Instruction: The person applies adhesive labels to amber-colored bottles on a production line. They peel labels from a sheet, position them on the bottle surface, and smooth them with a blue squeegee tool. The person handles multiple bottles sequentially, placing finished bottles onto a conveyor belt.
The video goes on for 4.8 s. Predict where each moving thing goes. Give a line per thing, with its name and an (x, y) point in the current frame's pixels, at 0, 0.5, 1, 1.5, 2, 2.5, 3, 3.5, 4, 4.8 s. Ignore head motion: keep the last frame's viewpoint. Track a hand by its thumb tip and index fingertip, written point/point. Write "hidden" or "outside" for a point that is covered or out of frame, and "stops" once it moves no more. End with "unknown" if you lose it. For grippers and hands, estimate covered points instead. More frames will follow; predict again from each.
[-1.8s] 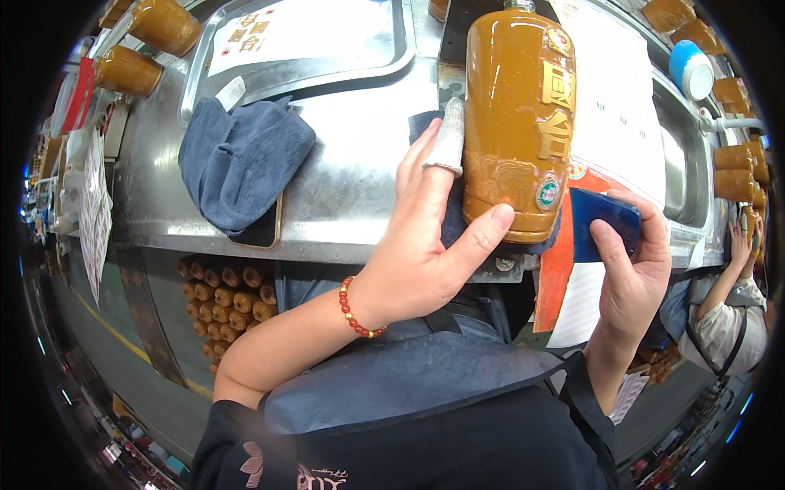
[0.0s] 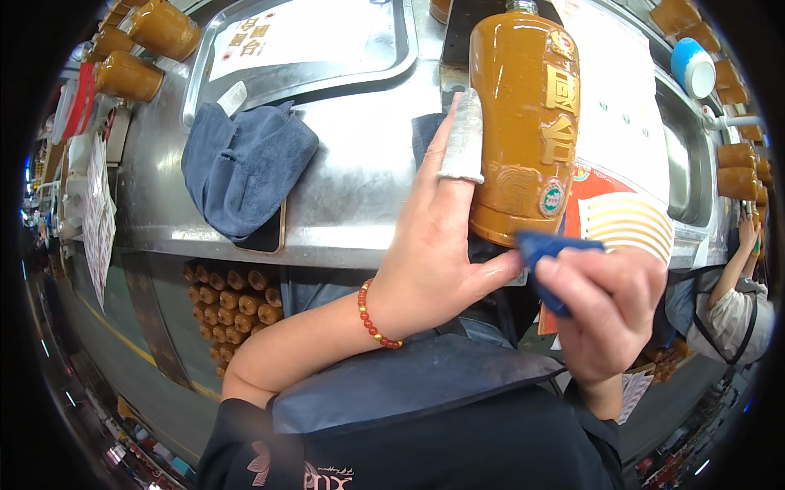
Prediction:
amber bottle with gold characters: (524, 125) (531, 126) (518, 127) (495, 122) (484, 121) (478, 116) (508, 126) (537, 134) (294, 69) (131, 133)
blue squeegee: (554, 263) (563, 261) (566, 282) (593, 246) (570, 250) (574, 255) (545, 275) (586, 222) (705, 177) outside
left hand: (522, 251)/(481, 115) (525, 252)/(484, 115) (515, 249)/(469, 109) (501, 218)/(458, 122) (519, 247)/(486, 104) (499, 249)/(466, 102) (487, 30)/(498, 57) (556, 13)/(558, 52) (162, 32)/(198, 6) (93, 125)/(92, 135)
right hand: (553, 297)/(547, 261) (553, 306)/(543, 265) (564, 289)/(573, 259) (583, 246)/(604, 215) (574, 240)/(581, 226) (574, 251)/(585, 229) (555, 270)/(548, 243) (589, 212)/(577, 176) (705, 186)/(708, 158) unknown

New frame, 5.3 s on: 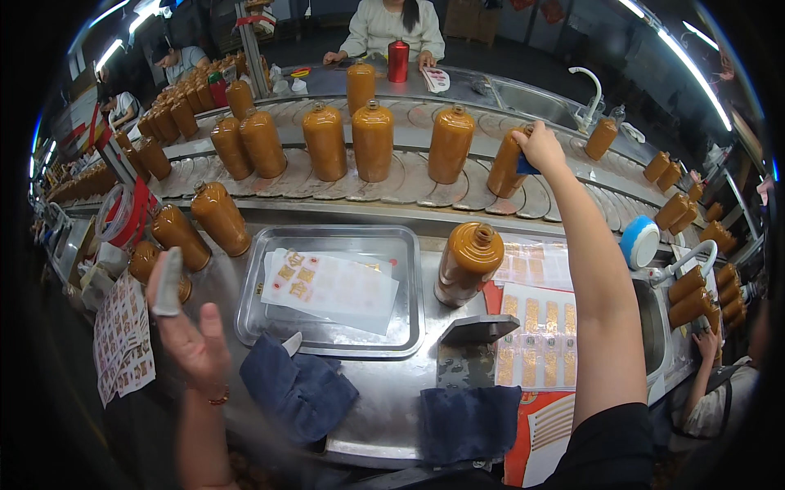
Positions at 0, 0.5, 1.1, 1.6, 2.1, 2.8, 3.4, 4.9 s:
plain amber bottle: (467, 263) (469, 252) (503, 409) (481, 396) (488, 391) stops
blue squeegee: (527, 163) (624, 259) (553, 452) (521, 443) (621, 425) hidden hidden (530, 472)
thin gold label strip: hidden hidden hidden hidden hidden hidden outside (497, 450)
left hand: (207, 299)/(166, 252) (481, 266)/(452, 222) (496, 359)/(491, 324) (471, 348)/(467, 348) (434, 367)/(431, 334) (417, 432)/(411, 386) outside/(542, 476) (479, 455)/(481, 420)
right hand: (507, 134)/(532, 123) (594, 223)/(590, 216) (521, 430)/(511, 350) (485, 412)/(485, 366) (621, 391)/(612, 392) (624, 422)/(621, 424) outside (507, 447)/(517, 447)

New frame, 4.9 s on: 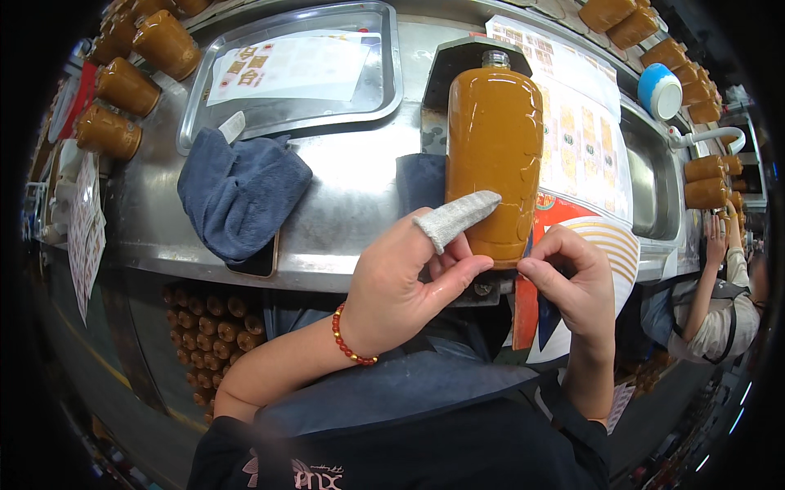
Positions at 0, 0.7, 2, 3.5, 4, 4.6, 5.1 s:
thin gold label strip: (505, 265) (490, 264) (492, 253) (488, 271) (502, 269) (489, 272) (486, 268)
left hand: (480, 268)/(483, 204) (455, 248)/(430, 184) (465, 301)/(477, 288) (474, 266)/(457, 174) (484, 273)/(449, 167) (499, 268)/(504, 162) (494, 278)/(479, 165)
right hand: (518, 265)/(530, 269) (518, 264)/(533, 266) (534, 259)/(548, 261) (517, 271)/(535, 270) (526, 275)/(545, 275) (513, 268)/(530, 268) (520, 276)/(538, 276)

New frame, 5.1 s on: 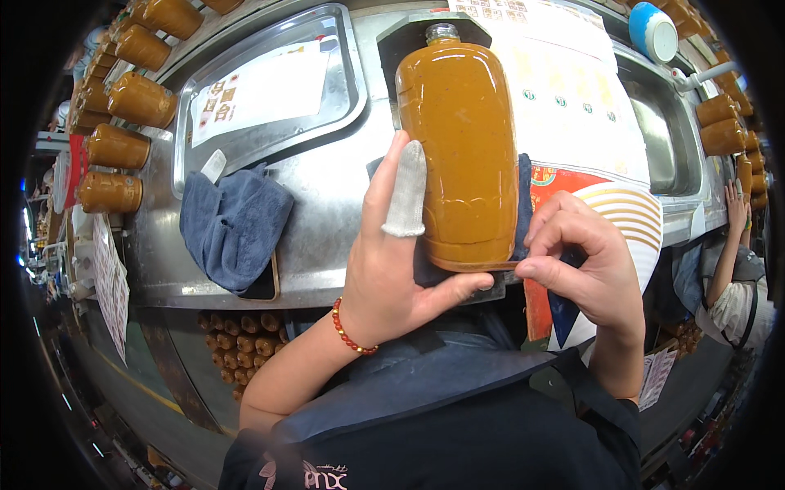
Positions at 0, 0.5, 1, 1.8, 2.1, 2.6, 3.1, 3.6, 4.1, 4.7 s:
blue squeegee: (563, 309) (553, 297) (560, 301) (551, 296) (554, 300) (559, 300) (556, 300) (559, 301) (555, 298) (552, 301)
left hand: (488, 276)/(444, 158) (490, 278)/(431, 151) (489, 281)/(418, 150) (494, 292)/(441, 159) (483, 273)/(433, 158) (486, 283)/(424, 158) (483, 269)/(436, 162) (479, 272)/(439, 166) (493, 261)/(459, 165) (486, 273)/(434, 162)
right hand: (517, 269)/(539, 266) (514, 255)/(533, 254) (512, 264)/(532, 260) (507, 254)/(523, 250) (508, 261)/(523, 256) (514, 259)/(527, 257) (509, 264)/(522, 259) (515, 260)/(526, 257) (509, 260)/(521, 257) (508, 260)/(520, 259)

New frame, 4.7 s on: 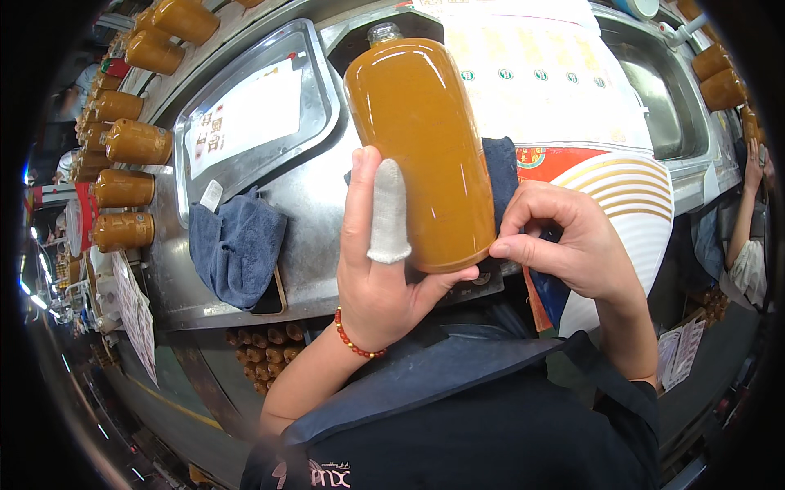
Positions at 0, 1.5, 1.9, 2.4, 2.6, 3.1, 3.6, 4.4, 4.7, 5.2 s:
blue squeegee: (548, 292) (546, 295) (567, 284) (565, 215) (507, 258) (547, 249) (540, 250) (507, 259) (500, 270) (539, 250)
thin gold label strip: (459, 265) (465, 257) (473, 253) (464, 260) (448, 264) stops
left hand: (476, 268)/(397, 165) (449, 262)/(376, 171) (436, 285)/(433, 257) (474, 241)/(449, 139) (471, 234)/(426, 128) (459, 245)/(414, 131) (459, 248)/(415, 129) (460, 250)/(417, 129) (460, 248)/(414, 133) (455, 255)/(408, 135)
right hand: (496, 253)/(510, 250) (490, 250)/(486, 199) (514, 232)/(507, 191) (561, 211)/(554, 164) (506, 257)/(512, 224) (548, 238)/(551, 210) (542, 238)/(542, 210) (502, 250)/(510, 221) (501, 260)/(511, 226) (539, 238)/(546, 211)

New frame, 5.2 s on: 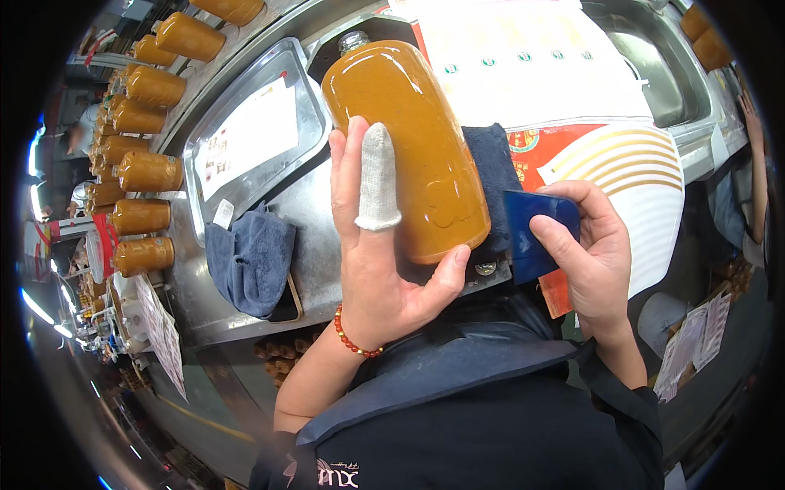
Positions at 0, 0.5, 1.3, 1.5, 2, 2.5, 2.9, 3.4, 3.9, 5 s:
blue squeegee: (540, 233) (532, 238) (529, 242) (520, 248) (527, 239) (532, 239) (531, 241) (542, 236) (532, 244) (547, 234)
left hand: (454, 246)/(385, 134) (473, 261)/(392, 133) (456, 243)/(372, 137) (455, 244)/(366, 140) (463, 233)/(371, 137) (462, 240)/(365, 144) (466, 237)/(378, 144) (474, 247)/(378, 141) (463, 233)/(377, 143) (456, 252)/(371, 153)
right hand: (538, 221)/(542, 192) (523, 233)/(528, 198) (513, 240)/(519, 211) (509, 237)/(516, 214) (514, 233)/(522, 212) (518, 235)/(526, 214) (516, 237)/(523, 214) (531, 230)/(538, 210) (516, 238)/(524, 214) (539, 227)/(541, 200)

